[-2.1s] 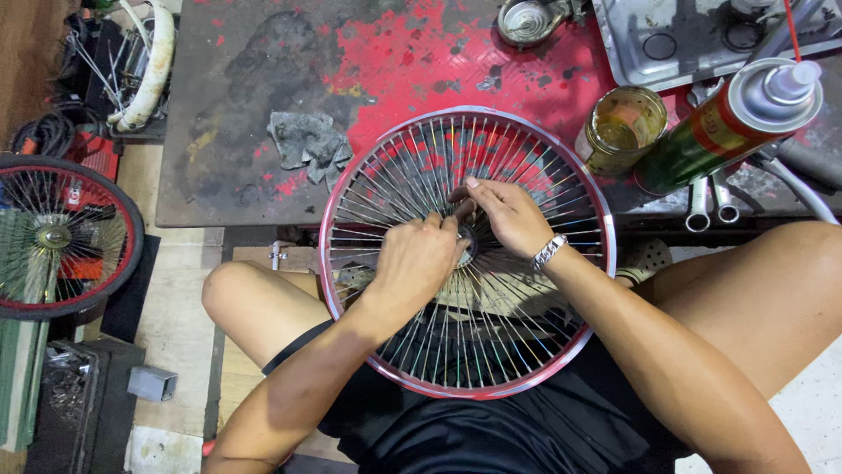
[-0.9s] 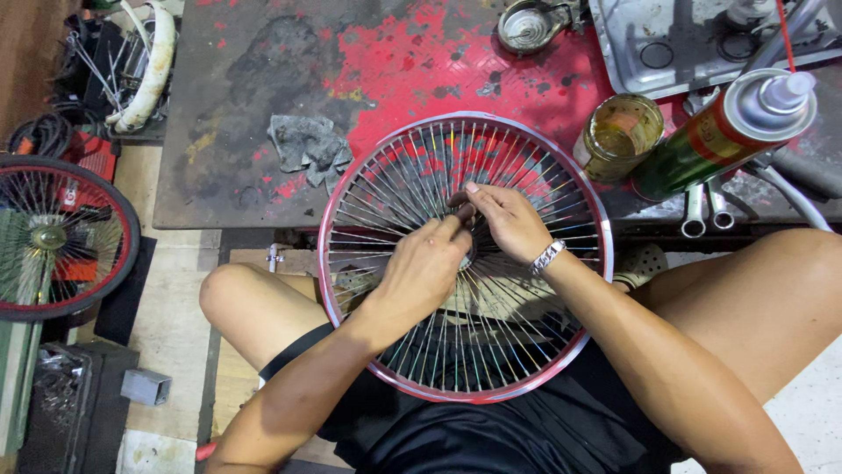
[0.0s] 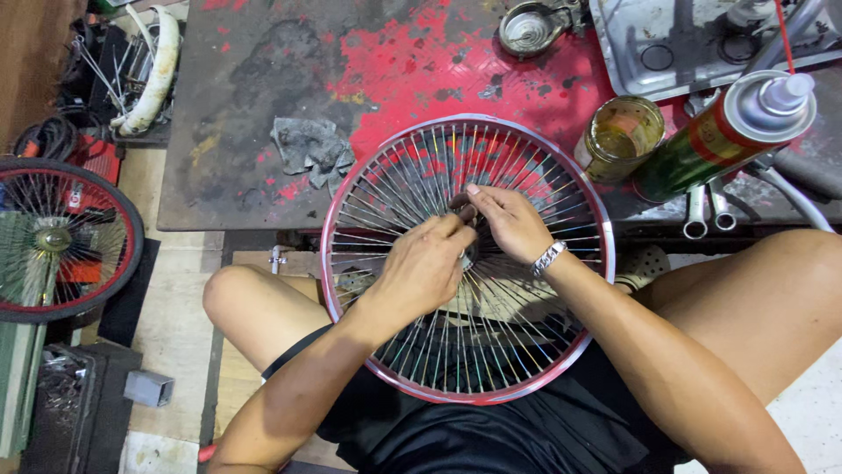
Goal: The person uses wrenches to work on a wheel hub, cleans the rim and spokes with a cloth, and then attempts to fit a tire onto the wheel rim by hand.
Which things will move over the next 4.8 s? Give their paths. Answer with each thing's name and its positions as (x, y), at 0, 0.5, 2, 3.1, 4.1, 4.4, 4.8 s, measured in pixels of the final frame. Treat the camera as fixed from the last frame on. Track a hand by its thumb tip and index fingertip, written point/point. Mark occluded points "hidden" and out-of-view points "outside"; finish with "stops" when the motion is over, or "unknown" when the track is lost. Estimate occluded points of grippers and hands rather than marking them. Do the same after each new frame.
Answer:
red spoked wheel rim without tire: (467, 257) (468, 256) (462, 256) (460, 246) (376, 176) (377, 175) (368, 180)
left hand: (455, 259)/(470, 238) (458, 253)/(449, 235) (459, 260)/(447, 230) (474, 230)/(451, 225) (362, 158)/(369, 156) (351, 168)/(351, 172) (337, 169)/(345, 187)
right hand: (471, 188)/(456, 205) (471, 186)/(456, 205) (467, 188)/(452, 205) (601, 267)/(620, 229) (459, 125)/(471, 154) (469, 135)/(461, 127) (462, 143)/(455, 131)

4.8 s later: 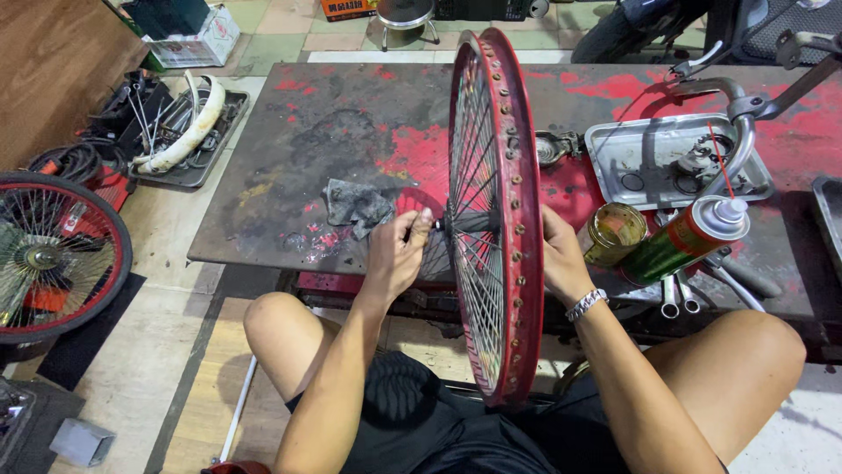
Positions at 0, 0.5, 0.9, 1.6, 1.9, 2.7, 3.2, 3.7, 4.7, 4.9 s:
red spoked wheel rim without tire: (489, 221) (502, 217) (518, 284) (507, 318) (518, 311) stops
shorter silver combination wrench: (684, 290) (684, 290) hidden hidden hidden (688, 346) (533, 345) (514, 341) (485, 332) (470, 307)
longer silver combination wrench: (668, 290) (668, 290) (668, 290) hidden hidden (708, 349) (554, 351) (543, 349) (577, 353) (576, 352)
left hand: (428, 217)/(419, 233) (438, 225)/(435, 228) (458, 238)/(440, 252) (490, 282)/(484, 293) (444, 251)/(486, 267) (461, 297)/(474, 302) (539, 377)/(544, 388) (513, 359)/(523, 369) (470, 348)/(474, 340) (453, 324)/(453, 306)
right hand: (519, 232)/(515, 223) (546, 219)/(531, 220) (566, 271)/(546, 271) (643, 282)/(688, 255) (652, 281)/(697, 264) (685, 395)/(685, 394) (532, 397)/(523, 383) (528, 393)/(520, 384) (560, 388)/(551, 385) (559, 390)/(550, 387)

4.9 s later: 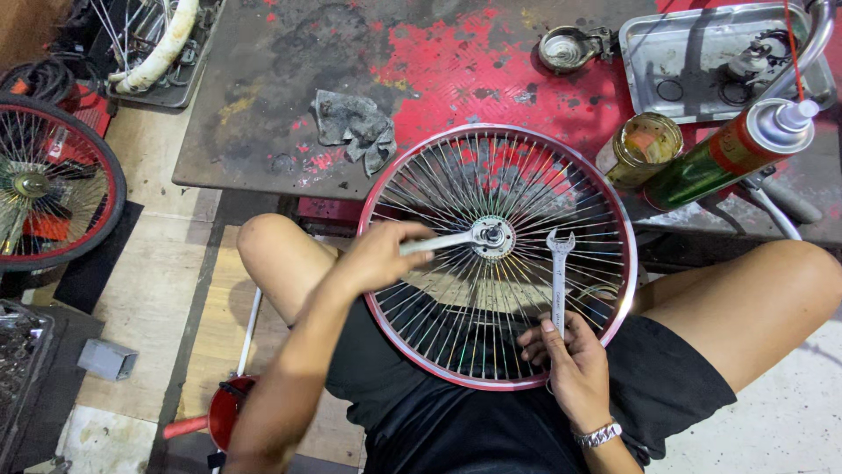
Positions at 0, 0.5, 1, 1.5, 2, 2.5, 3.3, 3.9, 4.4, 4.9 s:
shorter silver combination wrench: (437, 244) (440, 222) (450, 259) (454, 255) (456, 259) (457, 259) (457, 256) (456, 266) (455, 281) (456, 263)
longer silver combination wrench: (558, 292) (553, 293) (553, 296) (547, 301) (557, 272) (558, 247) (522, 283) (527, 292) (531, 304) (512, 297)
left hand: (429, 259)/(430, 238) (432, 230)/(444, 216) (447, 273)/(448, 251) (451, 265)/(454, 244) (453, 270)/(455, 247) (453, 270)/(458, 247) (452, 272)/(453, 247) (444, 274)/(455, 255) (438, 290)/(433, 315) (441, 275)/(431, 301)
right hand: (546, 324)/(537, 320) (546, 324)/(535, 318) (546, 326)/(534, 320) (552, 321)/(532, 328) (577, 279)/(572, 301) (574, 249)/(588, 251) (532, 298)/(530, 326) (535, 307)/(537, 337) (549, 318)/(554, 356) (527, 316)/(527, 349)

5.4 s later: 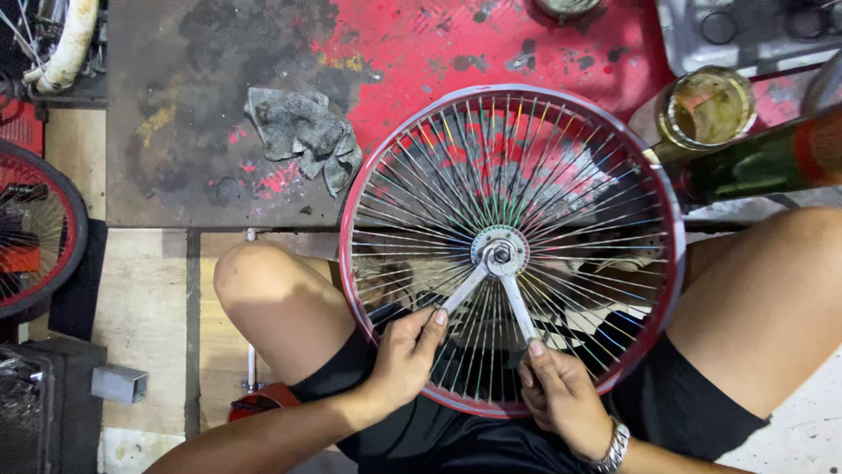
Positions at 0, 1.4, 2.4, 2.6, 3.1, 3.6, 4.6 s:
red spoked wheel rim without tire: (507, 252) (512, 259) (526, 259) stops
shorter silver combination wrench: (457, 298) (312, 101) (308, 131) stops
longer silver combination wrench: (524, 320) (329, 84) (324, 149) stops
left hand: (442, 311)/(435, 340) (338, 118)/(298, 95) (489, 196)/(485, 166) (487, 195)/(484, 172) stops
right hand: (540, 339)/(537, 377) (518, 282)/(517, 263) (520, 282)/(535, 273) (521, 279)/(536, 273) (519, 277)/(536, 271) (510, 272)/(541, 269) (519, 271)/(540, 270)

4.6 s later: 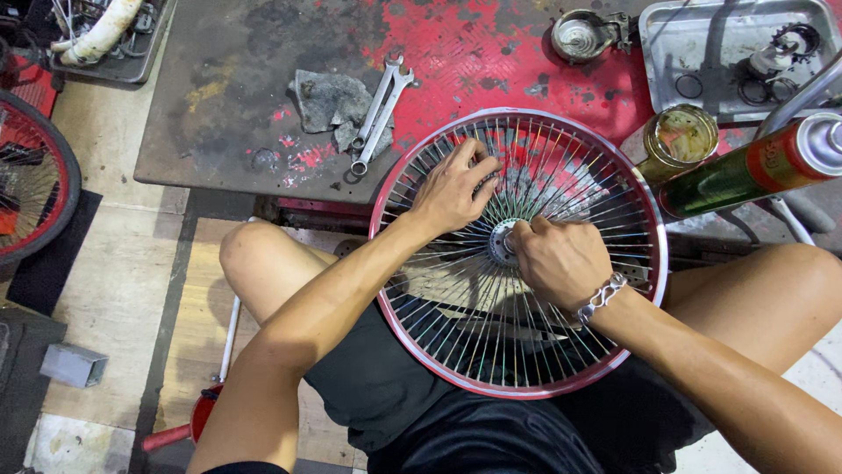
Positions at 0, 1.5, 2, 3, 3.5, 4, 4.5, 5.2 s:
red spoked wheel rim without tire: (516, 249) (485, 271) (435, 237) (567, 0) outside outside outside outside
shorter silver combination wrench: (376, 104) (342, 117) (273, 141) (364, 99) (275, 59) stops
longer silver combination wrench: (382, 121) (352, 123) (286, 145) (377, 103) (299, 38) stops
dirty gray cloth: (333, 105) (333, 105) (333, 105) (333, 105) (275, 142) (272, 153) (339, 121) (335, 179)
left hand: (494, 184)/(494, 170) (335, 177)/(328, 200) (277, 17)/(274, 69) (370, 64)/(374, 74) (282, 152)/(273, 139) (263, 148)/(245, 135) (266, 118)/(264, 108) (324, 202)/(304, 190)
right hand: (516, 240)/(532, 243) (405, 420)/(416, 370) (399, 411)/(388, 377) outside (607, 141)/outside (592, 126)/outside (594, 112)/outside (625, 117)/outside

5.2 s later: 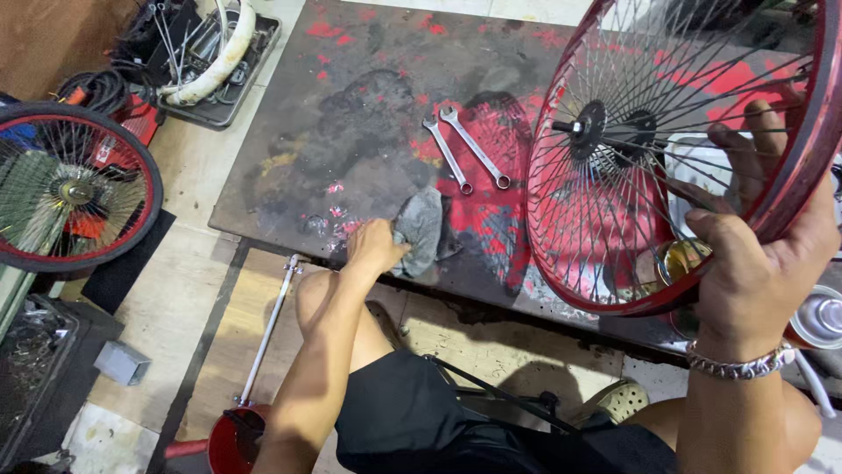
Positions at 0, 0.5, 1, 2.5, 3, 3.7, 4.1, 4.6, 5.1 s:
red spoked wheel rim without tire: (651, 138) (652, 138) (668, 134) (666, 156) (647, 174) (640, 189) (642, 200) (624, 213) (603, 253)
dirty gray cloth: (420, 230) (444, 248) (481, 195) (537, 194) (527, 263) (540, 289) (572, 327) (546, 315) (527, 315)
left hand: (407, 248)/(390, 235) (455, 249)/(450, 229) (476, 204)/(476, 186) (528, 210)/(528, 194) (523, 258)/(509, 237) (527, 301)/(519, 280) (546, 341)/(544, 321) (530, 339)/(530, 315) (519, 335)/(513, 310)
right hand: (705, 223)/(771, 125) (697, 218)/(762, 124) (695, 241)/(776, 144) (692, 278)/(774, 186) (652, 293)/(710, 223) (610, 333)/(690, 300) (575, 356)/(654, 302) (554, 370)/(619, 322) (577, 442)/(645, 336)

